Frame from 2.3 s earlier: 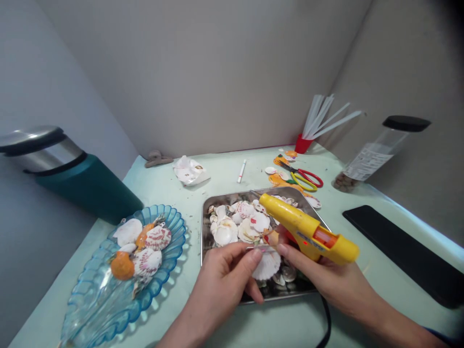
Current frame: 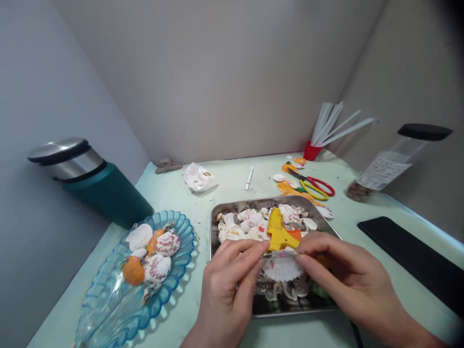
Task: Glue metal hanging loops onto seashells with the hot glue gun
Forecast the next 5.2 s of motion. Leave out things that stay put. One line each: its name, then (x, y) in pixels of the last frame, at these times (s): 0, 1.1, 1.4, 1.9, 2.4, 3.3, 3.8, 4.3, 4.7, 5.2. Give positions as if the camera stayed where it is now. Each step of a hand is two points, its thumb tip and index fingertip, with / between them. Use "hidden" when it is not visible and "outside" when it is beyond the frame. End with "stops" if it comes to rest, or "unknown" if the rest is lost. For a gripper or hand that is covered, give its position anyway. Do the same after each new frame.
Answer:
purple-speckled scallop shell with metal fitting: (283, 266) (286, 263) (289, 262) (295, 258) (296, 256) (294, 257) (294, 257) (293, 257) (293, 257) (289, 261)
left hand: (258, 262)/(278, 247) (255, 263)/(271, 244) (257, 264)/(275, 259) (265, 273)/(282, 267) (265, 273)/(268, 296) (253, 276)/(239, 309) (228, 242)/(228, 297) (239, 258)/(222, 300) (230, 254)/(229, 294) (276, 268)/(262, 254)
right hand: (298, 256)/(299, 263) (304, 255)/(305, 260) (309, 255)/(311, 261) (314, 249)/(316, 254) (318, 250)/(319, 254) (313, 250)/(315, 255) (315, 251)/(317, 257) (314, 251)/(315, 255) (312, 252)/(314, 255) (307, 255)/(308, 258)

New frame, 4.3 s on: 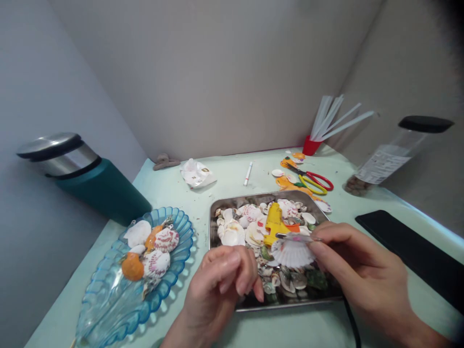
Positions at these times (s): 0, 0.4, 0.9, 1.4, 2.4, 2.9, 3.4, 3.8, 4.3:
purple-speckled scallop shell with metal fitting: (292, 250) (292, 250) (288, 255) (278, 263) (277, 276) stops
left hand: (238, 252)/(221, 294) (228, 248)/(228, 288) (275, 262)/(261, 248) (273, 255)/(274, 253) (276, 258)/(269, 264) (271, 259)/(269, 267) (276, 262)/(269, 262) (278, 263)/(266, 265) (277, 268)/(269, 268)
right hand: (313, 245)/(314, 249) (311, 245)/(313, 249) (306, 248)/(307, 252) (297, 262)/(297, 266) (293, 266)/(288, 267) (297, 272)/(286, 271) stops

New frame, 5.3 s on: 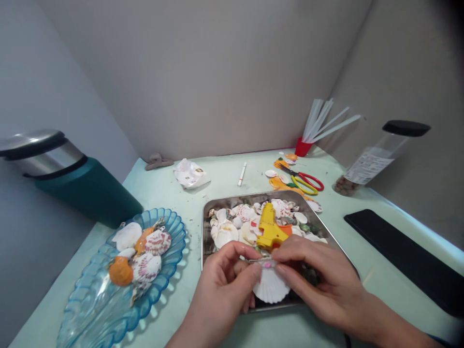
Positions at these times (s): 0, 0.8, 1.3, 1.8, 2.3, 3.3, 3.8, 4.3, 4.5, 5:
purple-speckled scallop shell with metal fitting: (270, 282) (269, 278) (271, 281) (270, 283) (272, 282) (268, 275) (273, 261) (270, 261) (266, 261) (264, 259)
left hand: (268, 259)/(257, 263) (269, 255)/(256, 266) (270, 258)/(257, 269) (271, 260)/(260, 270) (272, 267)/(261, 268) (266, 260)/(261, 267) (269, 262)/(267, 264) (268, 267)/(263, 250) (265, 268)/(261, 247) (261, 272)/(264, 250)
right hand: (280, 268)/(274, 266) (281, 269)/(276, 263) (282, 272)/(271, 265) (281, 270)/(269, 262) (282, 270)/(272, 264) (277, 270)/(272, 264) (287, 265)/(281, 265) (282, 279)/(275, 256) (278, 276)/(268, 252) (274, 272)/(262, 243)

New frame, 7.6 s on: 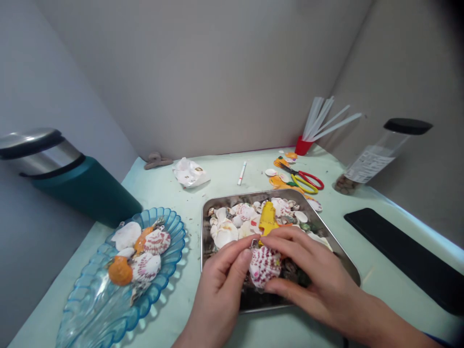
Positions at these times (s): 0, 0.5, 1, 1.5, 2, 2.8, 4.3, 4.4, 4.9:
purple-speckled scallop shell with metal fitting: (265, 266) (265, 266) (269, 260) (268, 265) (265, 254) (182, 266) (119, 291) (125, 289) (125, 289)
left hand: (252, 250)/(261, 240) (250, 251)/(255, 242) (257, 254)/(258, 245) (260, 258)/(264, 265) (263, 268)/(258, 240) (200, 275)/(179, 236) (100, 301)/(108, 294) (98, 293)/(107, 289) (120, 272)/(115, 267)
right hand: (272, 282)/(264, 244) (269, 288)/(264, 247) (276, 266)/(269, 247) (275, 272)/(267, 254) (277, 263)/(274, 265) (284, 262)/(280, 256) (283, 272)/(278, 263) stops

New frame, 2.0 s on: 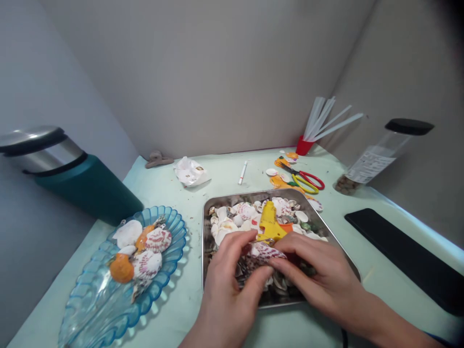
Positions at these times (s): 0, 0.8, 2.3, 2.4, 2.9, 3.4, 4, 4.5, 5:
purple-speckled scallop shell with metal fitting: (265, 252) (183, 264) (120, 288) (127, 285) (127, 285) (137, 271) (116, 284) (97, 295) hidden
left hand: (264, 266)/(259, 238) (202, 272)/(180, 234) (102, 297)/(110, 290) (100, 290)/(108, 286) (122, 269)/(117, 264) (139, 271)/(134, 247) (138, 264)/(146, 236) (84, 283)/(93, 258) (99, 285)/(100, 260)
right hand: (278, 261)/(275, 264) (285, 261)/(281, 255) (284, 270)/(278, 262) (286, 271)/(278, 263) (286, 271)/(277, 265) (283, 266)/(278, 271) stops

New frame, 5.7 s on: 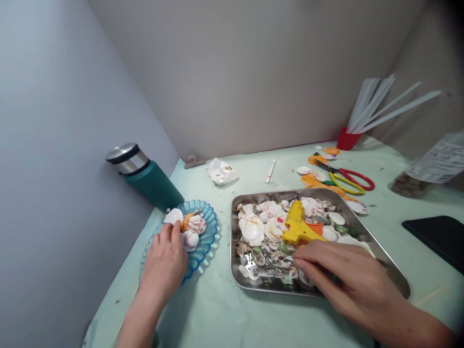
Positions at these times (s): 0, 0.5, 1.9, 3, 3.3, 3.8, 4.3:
metal hairpin with small white shell: hidden hidden (168, 250) (163, 255) (159, 249) (156, 238) (157, 245)
left hand: (176, 245)/(176, 224) (174, 242)/(176, 220) (256, 231)/(257, 223) (163, 259)/(155, 255) (162, 252)/(157, 252) (157, 240)/(158, 238) (154, 256)/(157, 261)
right hand: (304, 263)/(296, 265) (302, 263)/(297, 267) (303, 264)/(297, 269) (303, 272)/(294, 268) stops

